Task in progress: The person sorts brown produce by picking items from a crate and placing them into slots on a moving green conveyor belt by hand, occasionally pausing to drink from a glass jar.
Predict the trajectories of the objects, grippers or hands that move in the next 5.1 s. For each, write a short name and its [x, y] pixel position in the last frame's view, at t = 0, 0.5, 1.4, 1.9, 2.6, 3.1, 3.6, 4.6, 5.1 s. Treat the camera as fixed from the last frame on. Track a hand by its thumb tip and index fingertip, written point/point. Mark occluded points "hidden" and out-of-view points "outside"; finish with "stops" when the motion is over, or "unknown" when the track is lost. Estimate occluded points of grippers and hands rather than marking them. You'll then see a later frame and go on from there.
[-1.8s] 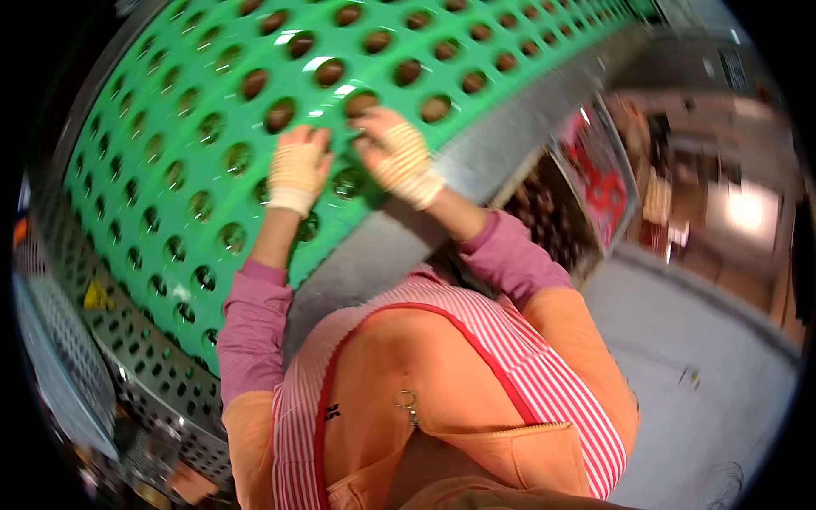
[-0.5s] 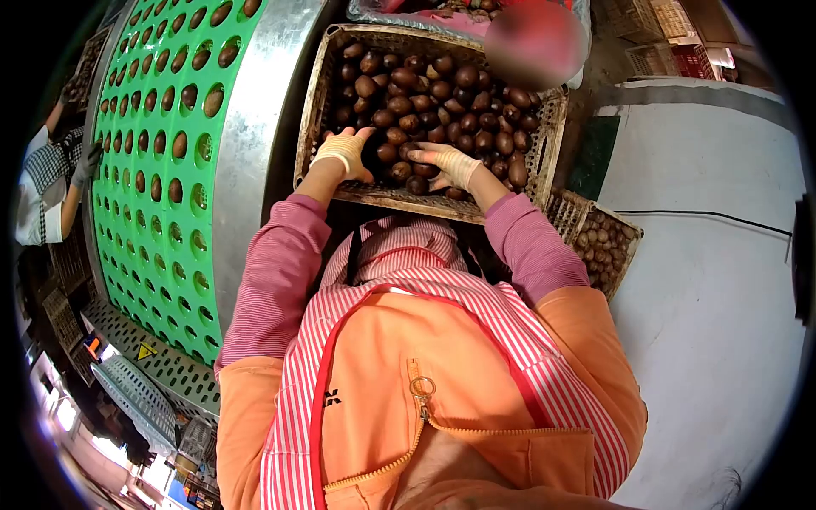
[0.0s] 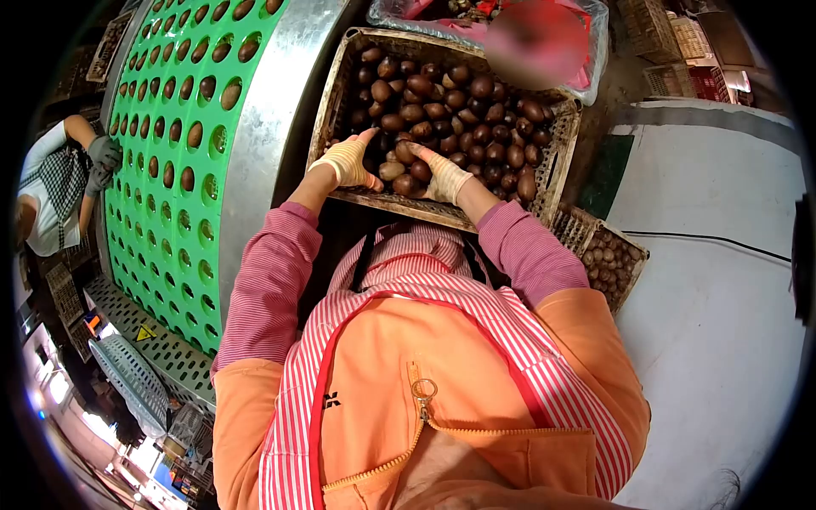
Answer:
double handful of brown eggs: [399, 163] [395, 163] [175, 221] [163, 244] hidden hidden hidden hidden hidden
left hand: [376, 192]/[375, 126] [387, 194]/[384, 135] [186, 228]/[166, 215] [168, 269]/[157, 265] [166, 250]/[153, 239] [141, 218]/[130, 215] [201, 155]/[189, 143] [376, 161]/[389, 155] [400, 117]/[393, 93]
right hand: [408, 143]/[401, 153] [401, 134]/[390, 143] [151, 213]/[166, 209] [167, 218]/[160, 216] [147, 221]/[139, 218] [198, 169]/[198, 157] [336, 134]/[345, 115] [412, 158]/[403, 133] [423, 173]/[416, 149]

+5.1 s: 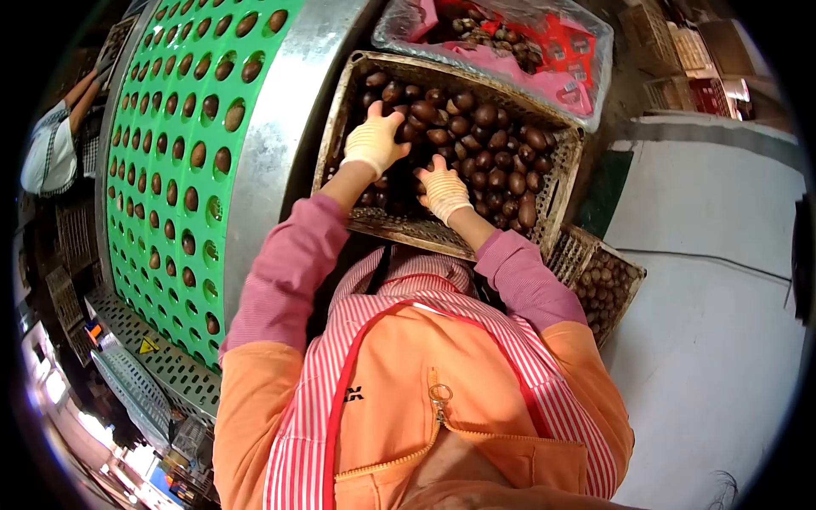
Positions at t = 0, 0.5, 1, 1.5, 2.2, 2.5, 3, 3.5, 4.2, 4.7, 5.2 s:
handful of brown eggs: [389, 124] [341, 158] [196, 345] [176, 326] hidden hidden hidden hidden hidden hidden hidden
handful of brown eggs: [427, 182] [428, 192] [187, 272] [168, 301] [159, 288] hidden hidden hidden hidden hidden hidden
handful of brown eggs: hidden hidden hidden hidden hidden hidden hidden [377, 132] [383, 163] [206, 288] [213, 345]
handful of brown eggs: hidden hidden hidden hidden hidden hidden hidden [488, 127] [467, 151] [269, 182] [194, 235]
left hand: [404, 145]/[398, 121] [353, 181]/[345, 146] [190, 342]/[193, 337] [181, 330]/[173, 326] [176, 293]/[164, 291] [179, 289]/[169, 285] [320, 194]/[311, 162] [392, 161]/[395, 139] [378, 193]/[380, 167] [211, 285]/[209, 279] [216, 346]/[204, 343]
right hand: [426, 199]/[419, 175] [413, 190]/[419, 170] [197, 289]/[179, 266] [178, 301]/[179, 304] [164, 286]/[157, 290] [201, 305]/[188, 299] [468, 156]/[481, 123] [478, 149]/[471, 124] [467, 161]/[459, 135] [260, 204]/[261, 166] [205, 237]/[183, 241]

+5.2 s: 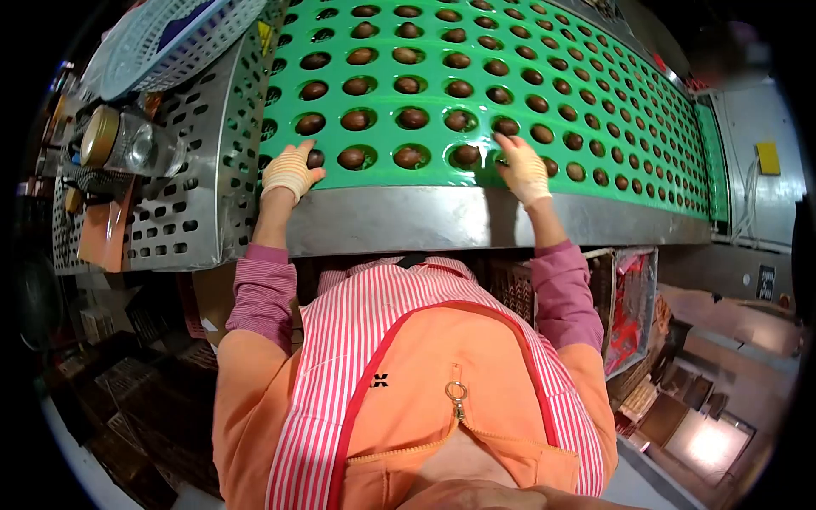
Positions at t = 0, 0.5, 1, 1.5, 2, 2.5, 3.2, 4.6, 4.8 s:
handful of brown eggs: [312, 158] [300, 147] [283, 146] [269, 176] [274, 171] [272, 179] [302, 167] hidden hidden
handful of brown eggs: [506, 153] [527, 158] [511, 163] [515, 166] [517, 166] [514, 165] [510, 165] [585, 325] [583, 325]
left hand: [318, 165]/[306, 142] [306, 149]/[297, 131] [290, 159]/[286, 150] [292, 186]/[282, 176] [304, 175]/[280, 166] [314, 173]/[293, 173] [311, 174]/[302, 171] [509, 225]/[516, 203] [574, 276]/[597, 266]
right hand: [502, 164]/[495, 134] [519, 166]/[524, 148] [512, 170]/[510, 151] [517, 168]/[516, 155] [519, 168]/[517, 155] [496, 167]/[494, 152] [515, 174]/[514, 154] [592, 321]/[588, 327] [590, 320]/[584, 326]

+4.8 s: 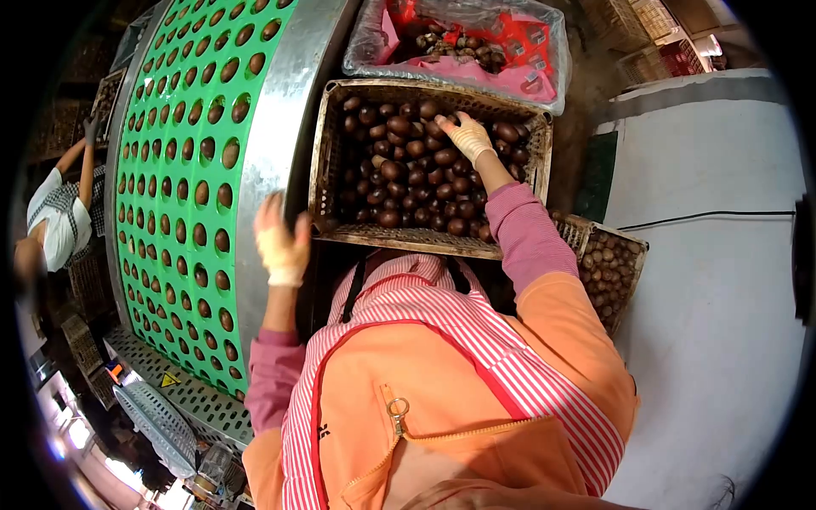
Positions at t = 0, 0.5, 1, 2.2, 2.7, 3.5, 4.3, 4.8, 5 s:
double handful of brown eggs: hidden hidden hidden [413, 144] [416, 168] hidden [209, 207] [191, 243] [174, 253]
left hand: [301, 215]/[279, 193] [382, 146]/[399, 108] [374, 137]/[381, 92] [419, 176]/[407, 118] [427, 190]/[414, 138] [410, 218]/[405, 156] [215, 228]/[190, 196] [169, 272]/[175, 258] [159, 255]/[166, 245]
right hand: [436, 118]/[460, 113] [431, 127]/[448, 129] [418, 131]/[437, 122] [414, 135]/[430, 126] [419, 153]/[413, 150] [385, 169]/[384, 162] [195, 184]/[205, 190] [198, 200]/[187, 198] [179, 201]/[169, 207]

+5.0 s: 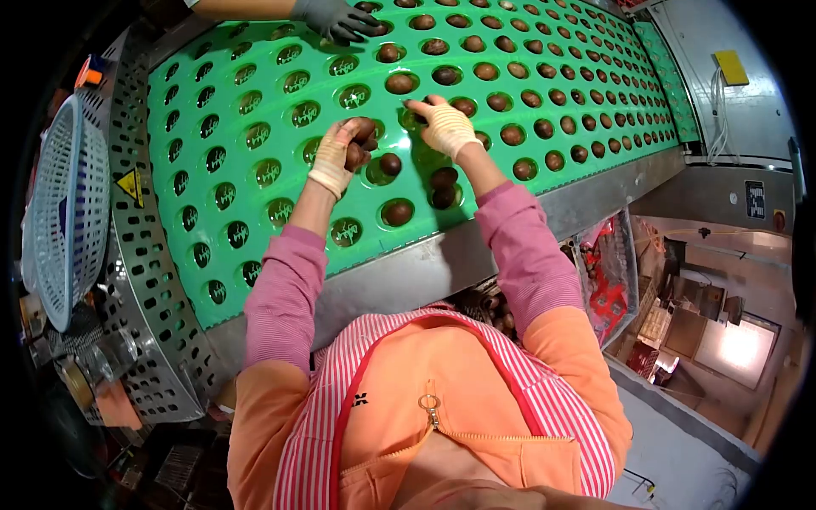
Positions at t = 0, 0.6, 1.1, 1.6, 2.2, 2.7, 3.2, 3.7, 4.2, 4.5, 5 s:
double handful of brown eggs: [362, 143] [328, 129] hidden hidden hidden hidden hidden hidden hidden hidden hidden
handful of brown eggs: hidden hidden hidden hidden hidden hidden [521, 323] [287, 217] [243, 140] [254, 132] [324, 148]
handful of brown eggs: hidden hidden hidden hidden hidden hidden hidden [490, 224] [323, 116] [319, 127] [304, 253]
left hand: [354, 121]/[360, 119] [337, 121]/[337, 113] [377, 230]/[379, 204] [366, 244]/[360, 204] [502, 334]/[524, 315] [481, 317]/[491, 312] [513, 341]/[529, 319] [305, 227]/[291, 204] [251, 126]/[248, 123] [258, 126]/[259, 115] [334, 153]/[313, 145]
right hand: [432, 129]/[410, 107] [418, 150]/[421, 127] [458, 189]/[456, 178] [467, 272]/[477, 244] [514, 346]/[532, 329] [495, 327]/[506, 305] [491, 314]/[506, 295] [476, 229]/[484, 202] [323, 138]/[314, 112] [307, 139]/[309, 117] [313, 273]/[304, 255]

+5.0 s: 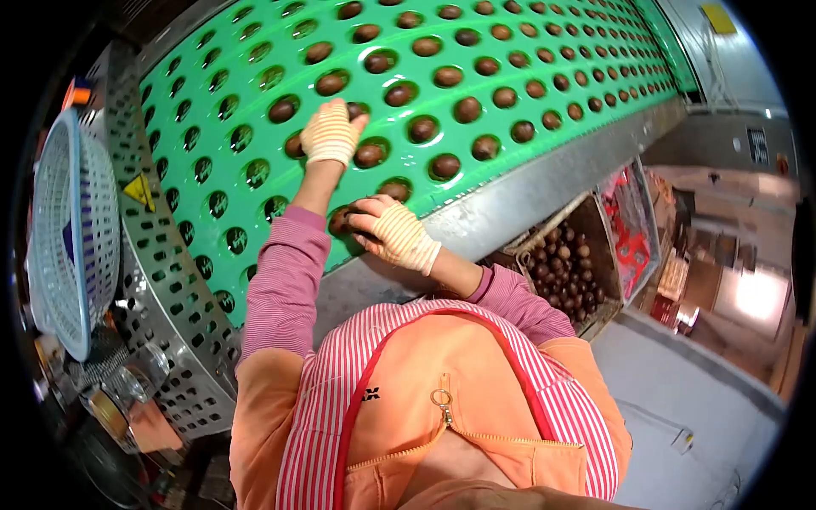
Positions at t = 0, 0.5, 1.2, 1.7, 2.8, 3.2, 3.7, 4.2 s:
handful of brown eggs: hidden hidden hidden [559, 253] [329, 237] [210, 240] [194, 180] [198, 174]
handful of brown eggs: hidden hidden hidden [567, 289] [581, 249] [356, 183] [242, 183] [215, 215]
left hand: [364, 117]/[341, 112] [372, 121]/[370, 99] [541, 300]/[555, 284] [553, 277]/[561, 259] [349, 253]/[324, 214] [224, 244]/[199, 235] [202, 175]/[192, 155] [194, 171]/[188, 160]
right hand: [360, 239]/[350, 221] [542, 277]/[551, 267] [557, 301]/[566, 288] [556, 293]/[563, 283] [601, 239]/[581, 224] [350, 211]/[341, 170] [270, 180]/[243, 185] [234, 223]/[216, 220]

